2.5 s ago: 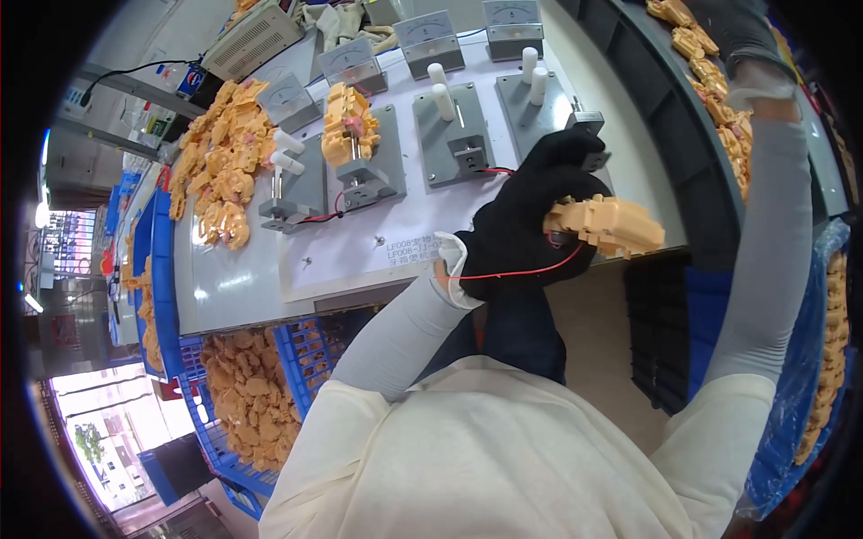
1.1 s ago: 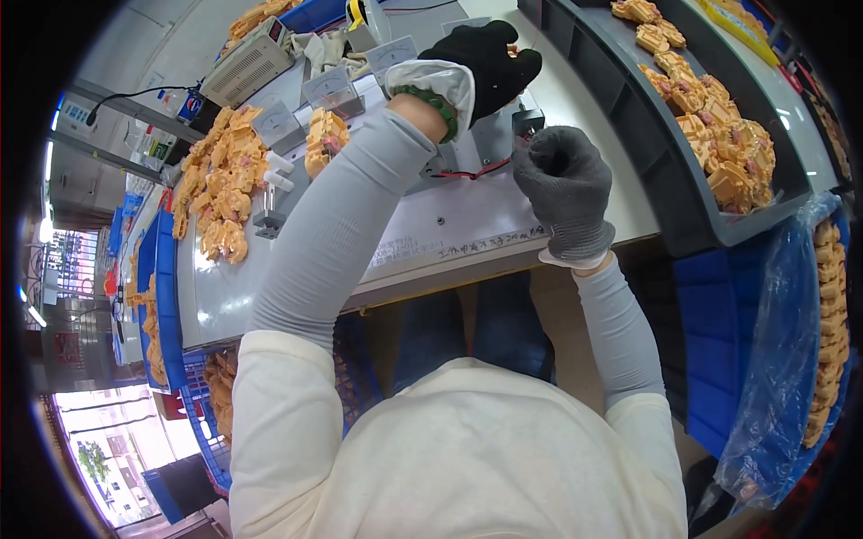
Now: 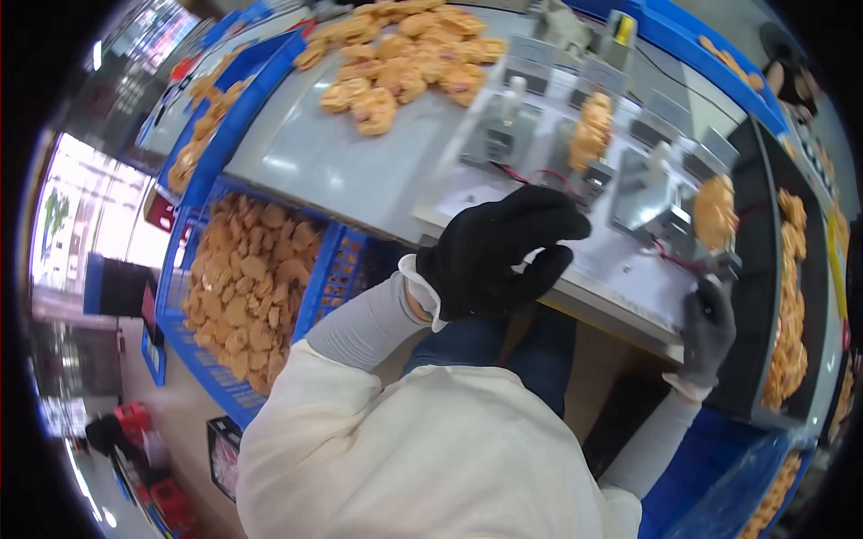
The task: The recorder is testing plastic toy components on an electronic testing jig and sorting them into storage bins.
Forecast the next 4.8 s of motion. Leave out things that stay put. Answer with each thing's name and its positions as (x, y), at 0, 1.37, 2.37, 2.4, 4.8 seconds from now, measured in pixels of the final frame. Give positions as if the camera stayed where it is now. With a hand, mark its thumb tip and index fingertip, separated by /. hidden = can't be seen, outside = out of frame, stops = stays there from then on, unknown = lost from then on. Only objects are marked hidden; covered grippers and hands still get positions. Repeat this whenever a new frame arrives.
orange plastic toy gearbox: (374, 110) (289, 147) (235, 194) (236, 194) (375, 179)
left hand: (545, 239)/(573, 209) (261, 163)/(291, 142) (245, 186)/(251, 176) (245, 186)/(251, 175) (405, 174)/(422, 159)
right hand: (692, 298)/(701, 282) (562, 234)/(567, 219) (577, 245)/(577, 228) stops

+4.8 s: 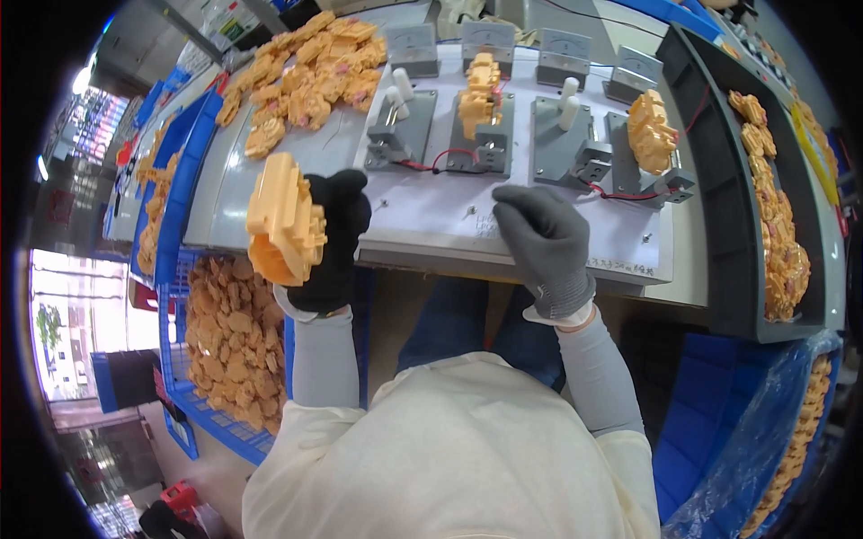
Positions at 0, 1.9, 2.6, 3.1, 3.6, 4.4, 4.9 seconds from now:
orange plastic toy gearbox: (480, 96) (479, 77) hidden hidden hidden hidden hidden
orange plastic toy gearbox: (285, 220) (479, 247) (355, 248) (374, 112) (477, 51) (480, 95) (480, 95)
orange plastic toy gearbox: (360, 89) (360, 89) (360, 89) (360, 89) (360, 89) (360, 89) (376, 97)
left hand: (311, 205)/(324, 185) (451, 228)/(486, 175) (309, 235)/(342, 205) (332, 131)/(338, 86) (502, 56)/(491, 33) (383, 133)/(377, 114) (376, 111)/(374, 83)
right hand: (500, 212)/(497, 197) (461, 124)/(468, 78) (751, 144)/(754, 144) (552, 156)/(553, 110) (481, 200)/(491, 160) (480, 210)/(482, 198) (489, 199)/(492, 191)

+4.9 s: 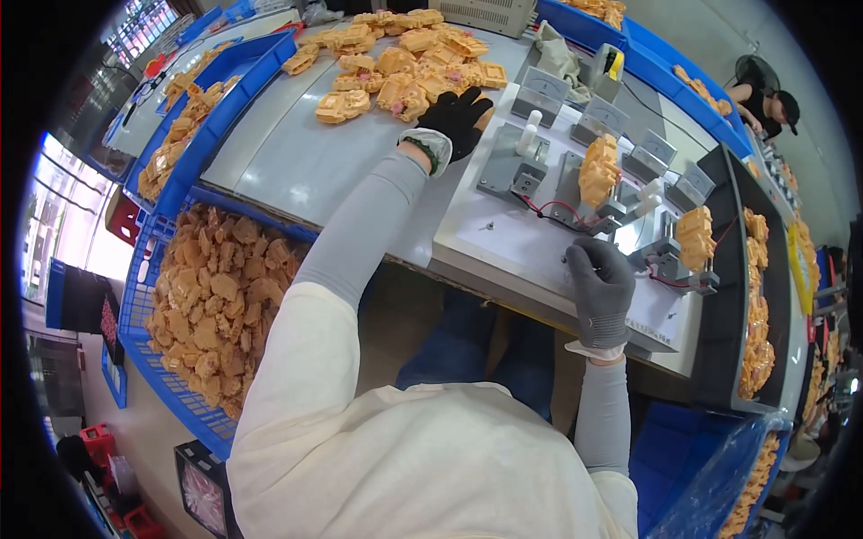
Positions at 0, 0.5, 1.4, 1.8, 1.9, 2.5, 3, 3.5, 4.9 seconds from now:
orange plastic toy gearbox: (481, 117) (411, 158) (311, 169) (303, 170) (300, 171) (530, 282) (528, 306) (607, 385) (616, 402)
left hand: (476, 130)/(484, 104) (400, 172)/(392, 157) (327, 170)/(325, 164) (286, 178)/(311, 154) (280, 178)/(307, 152) (508, 249)/(530, 241) (519, 295)/(519, 294) (585, 376)/(599, 343) (591, 402)/(609, 378)
right hand: (575, 254)/(579, 248) (571, 257)/(573, 253) (566, 267)/(571, 266) (571, 287)/(576, 284) (594, 303)/(598, 300) (667, 310)/(671, 309) (696, 336)/(701, 326) (682, 332)/(686, 322) unknown

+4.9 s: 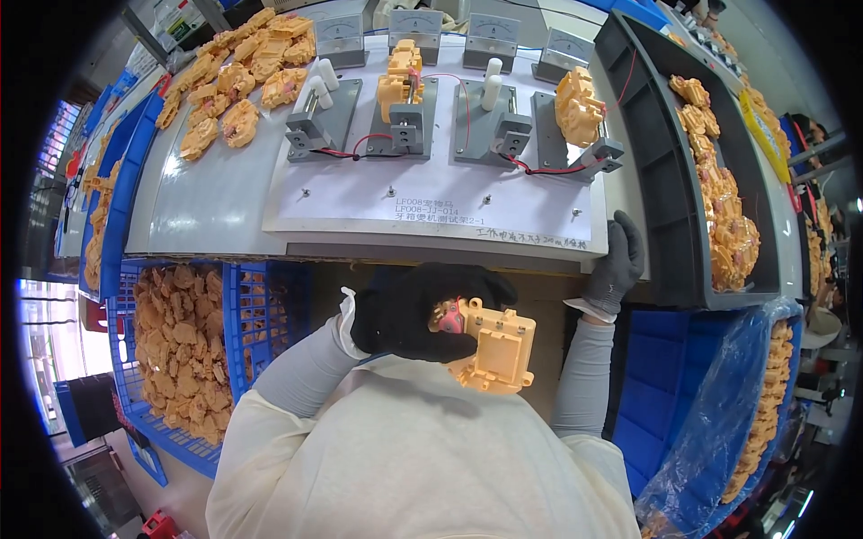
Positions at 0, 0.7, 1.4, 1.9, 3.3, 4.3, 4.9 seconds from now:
orange plastic toy gearbox: (494, 346) (512, 326) (618, 242) (616, 251) (611, 71) (586, 109) (586, 109)
left hand: (471, 351)/(491, 314) (493, 330)/(521, 278) (599, 244)/(604, 207) (599, 254)/(607, 216) (615, 86)/(607, 59) (356, 172)/(359, 132) (260, 133)/(240, 124)

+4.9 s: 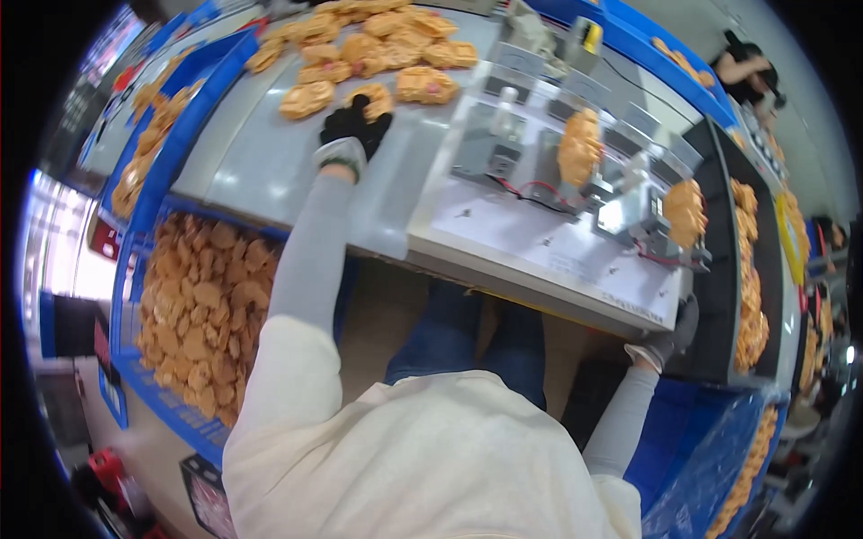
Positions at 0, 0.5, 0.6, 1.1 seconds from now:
orange plastic toy gearbox: (369, 101) (298, 157) (282, 165) (247, 171)
left hand: (384, 119)/(361, 101) (282, 163)/(290, 160) (263, 172)/(276, 167) (233, 193)/(253, 158)
right hand: (687, 306)/(687, 294) (693, 312)/(693, 304) (696, 323)/(698, 316) (548, 249)/(558, 236)

